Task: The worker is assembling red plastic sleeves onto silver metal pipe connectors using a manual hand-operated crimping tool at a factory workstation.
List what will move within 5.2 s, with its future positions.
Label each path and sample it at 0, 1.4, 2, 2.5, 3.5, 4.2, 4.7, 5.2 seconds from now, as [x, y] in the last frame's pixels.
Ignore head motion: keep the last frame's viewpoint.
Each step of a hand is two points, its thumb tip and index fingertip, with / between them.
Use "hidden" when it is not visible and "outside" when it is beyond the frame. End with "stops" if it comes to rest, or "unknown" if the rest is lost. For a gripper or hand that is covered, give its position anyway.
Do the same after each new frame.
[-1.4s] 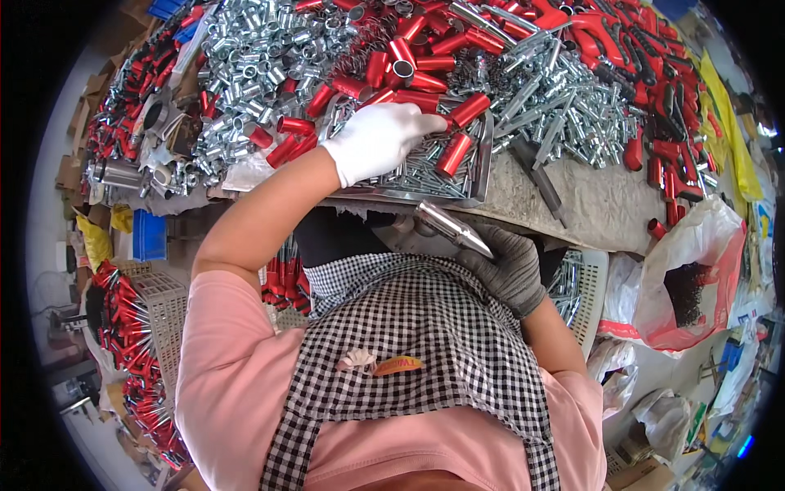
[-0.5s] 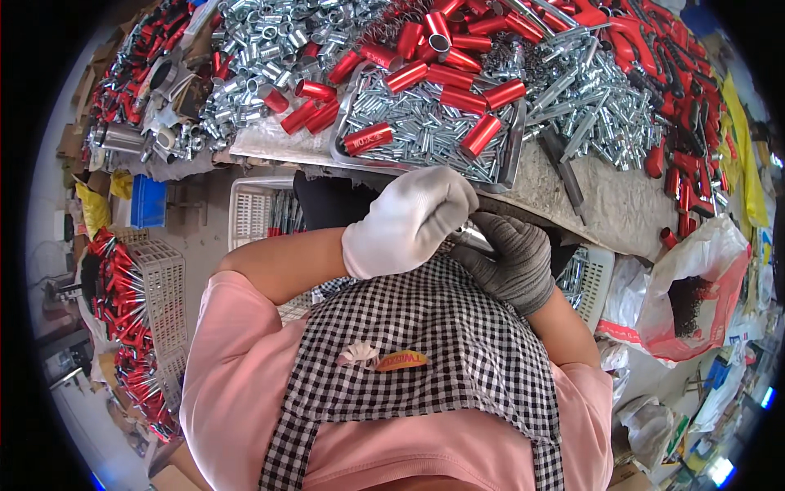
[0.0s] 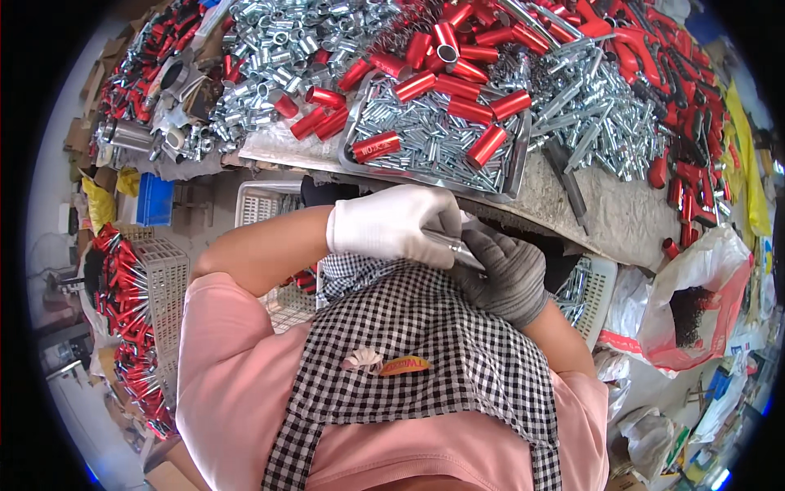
silver metal tube assembly: [454, 248] [452, 202] [406, 245] [411, 268] hidden hidden hidden hidden
red cylindrical sleeve: [375, 146] [413, 142] [388, 169] [427, 184] [420, 164] [440, 182] [457, 253] [455, 235]
red and black pistol-grip handle: hidden outside outside outside outside [582, 86] [515, 246] [506, 247]
left hand: [443, 261]/[449, 230] [405, 138]/[417, 111] [405, 148]/[422, 139] [444, 222]/[448, 220] [434, 189]/[422, 169] [435, 195]/[423, 182] [431, 271]/[426, 255] [424, 245]/[419, 235]
right hand: [457, 268]/[468, 231] [471, 246]/[457, 219] [459, 221]/[457, 178] [541, 89]/[554, 82] outside [600, 72]/[571, 59] [511, 264]/[486, 242] [490, 271]/[479, 224]

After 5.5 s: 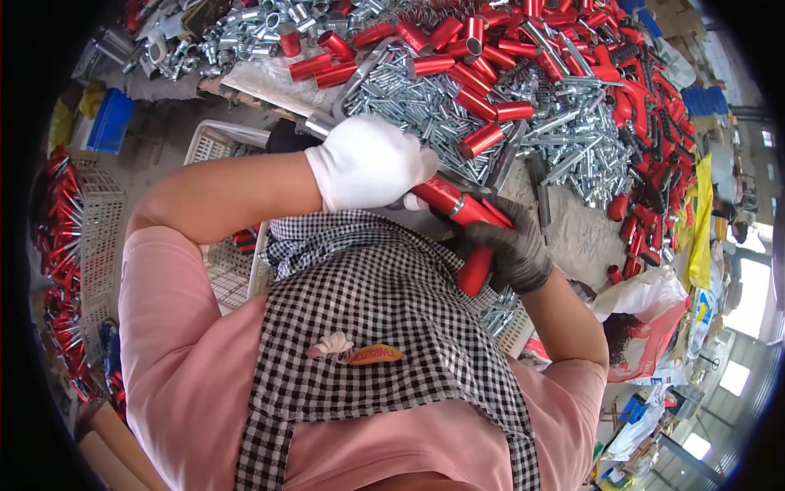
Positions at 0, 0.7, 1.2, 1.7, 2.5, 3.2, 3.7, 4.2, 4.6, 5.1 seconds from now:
silver metal tube assembly: [326, 128] [319, 176] [316, 215] [330, 92] [345, 75] [435, 128] [402, 185] [390, 14] [348, 217] [390, 198]
red cylindrical sleeve: [438, 194] [435, 211] [413, 238] [438, 188] [448, 182] [470, 167] [440, 202] [447, 179] [426, 231] [423, 211]
red and black pistol-grip handle: [483, 236] [489, 243] [507, 227] [475, 248] [481, 245] [506, 243] [497, 251] [465, 282] [510, 234] [483, 238]
left hand: [401, 173]/[401, 165] [403, 221]/[405, 207] [372, 265]/[369, 246] [410, 161]/[405, 152] [421, 150]/[413, 142] [424, 118]/[453, 107] [404, 179]/[399, 161] [442, 114]/[436, 100] [375, 261]/[364, 245] [387, 208]/[378, 194]
right hand: [467, 232]/[456, 195] [476, 247]/[468, 203] [472, 257]/[457, 239] [467, 229]/[442, 197] [482, 221]/[453, 193] [510, 235]/[480, 208] [482, 248]/[468, 207] [500, 227]/[434, 207] [485, 253]/[469, 230] [463, 251]/[458, 221]

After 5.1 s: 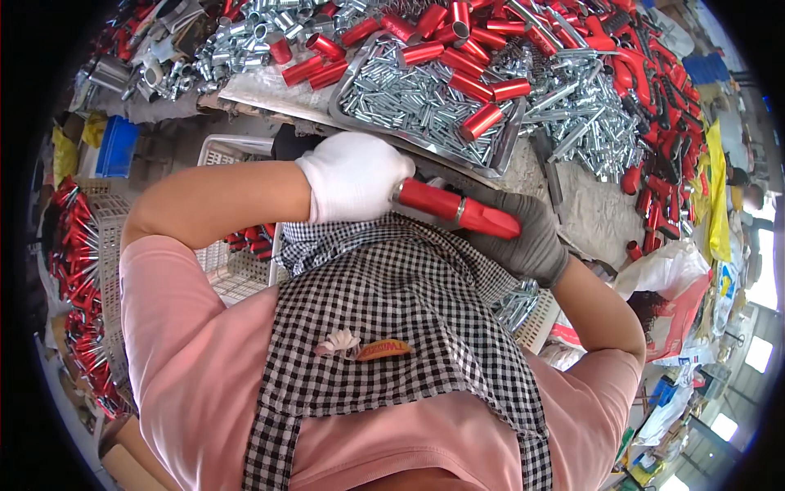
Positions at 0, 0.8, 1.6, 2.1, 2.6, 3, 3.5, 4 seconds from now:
silver metal tube assembly: [395, 189] [353, 221] [400, 192] [307, 130] [336, 52] [393, 162] [421, 158] [386, 173]
red cylindrical sleeve: [429, 200] [424, 231] [430, 201] [408, 184] [346, 144] [356, 201] hidden hidden
red and black pistol-grip handle: [491, 221] [510, 212] [484, 223] [459, 214] [355, 210] [339, 219] hidden hidden
left hand: [393, 199]/[382, 187] [384, 248]/[385, 231] [400, 196]/[396, 182] [385, 176]/[377, 165] [325, 42]/[358, 44] [422, 175]/[425, 176] [443, 179]/[442, 174] [418, 191]/[417, 141]
right hand: [473, 237]/[466, 207] [485, 240]/[469, 219] [474, 239]/[458, 201] [450, 237]/[437, 194] [374, 236]/[357, 169] [596, 140]/[613, 126] [576, 141]/[575, 115] [413, 176]/[381, 148]

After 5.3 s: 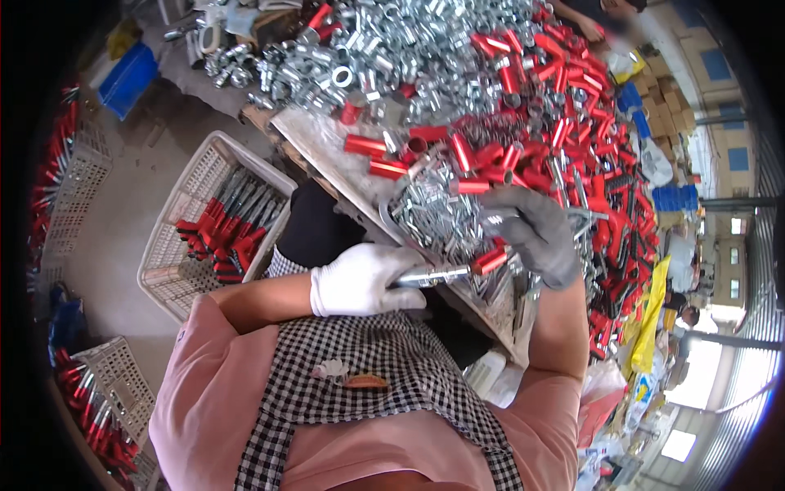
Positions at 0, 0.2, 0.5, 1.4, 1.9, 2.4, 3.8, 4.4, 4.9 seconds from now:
silver metal tube assembly: [410, 279] [415, 288] [415, 293] [412, 304] [411, 307] [351, 241] hidden hidden hidden
silver nozzle fitting: [446, 274] [448, 291] [455, 293] [451, 308] [445, 315] [346, 169] hidden hidden hidden
left hand: [416, 307]/[421, 270] [425, 314]/[429, 283] [425, 317]/[427, 288] [422, 326]/[426, 303] [418, 328]/[423, 305] [367, 220]/[370, 230] [420, 276]/[434, 282] [410, 294]/[424, 301] [407, 289]/[421, 289]
right hand: [489, 231]/[483, 202] [443, 308]/[443, 266] [454, 314]/[470, 254] [460, 319]/[479, 264] [441, 331]/[454, 289] [400, 339]/[422, 279] [416, 297]/[408, 287] [422, 282]/[421, 265] [413, 304]/[412, 283]

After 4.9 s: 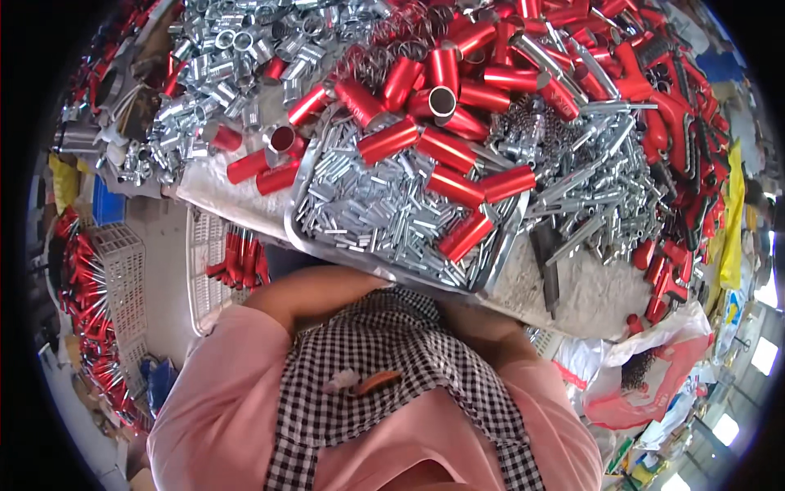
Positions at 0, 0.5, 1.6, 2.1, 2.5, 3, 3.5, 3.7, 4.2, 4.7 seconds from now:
red and black pistol-grip handle: hidden [459, 328] [257, 279] hidden hidden hidden hidden hidden hidden hidden
silver metal connector: hidden hidden hidden hidden hidden [525, 269] [448, 278] [419, 294] [452, 282] [485, 270]
left hand: [436, 253]/[450, 250] [346, 211]/[368, 206] [270, 268]/[270, 267] [272, 230]/[272, 228] [291, 281]/[295, 269] [439, 325]/[449, 284] [445, 308]/[446, 280] [414, 309]/[427, 277] [382, 304]/[427, 299] [376, 51]/[382, 30]
right hand: [434, 278]/[428, 253] [455, 337]/[432, 325] [396, 301]/[381, 284] [394, 326]/[388, 303] [589, 229]/[594, 203] [513, 300]/[525, 261] [421, 320]/[450, 258] [423, 321]/[421, 271] [401, 318]/[392, 282] [457, 295]/[453, 264]

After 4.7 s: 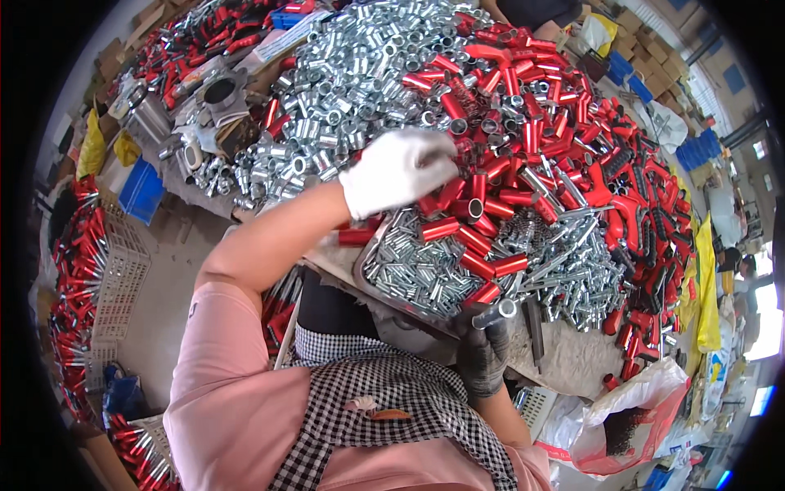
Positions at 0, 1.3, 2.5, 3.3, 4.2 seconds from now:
silver metal connector: [494, 314] [501, 301] [529, 343] [488, 375] [505, 367]
silver metal tube: hidden [448, 131] [544, 312] [466, 361] [497, 353]
left hand: [449, 172]/[451, 158] [431, 136]/[441, 139] [418, 273]/[419, 244] [443, 369]/[466, 353] [497, 372]/[495, 358]
right hand: [475, 331]/[472, 312] [492, 332]/[487, 307] [544, 340]/[521, 322] [469, 381]/[489, 352] [491, 370]/[517, 350]

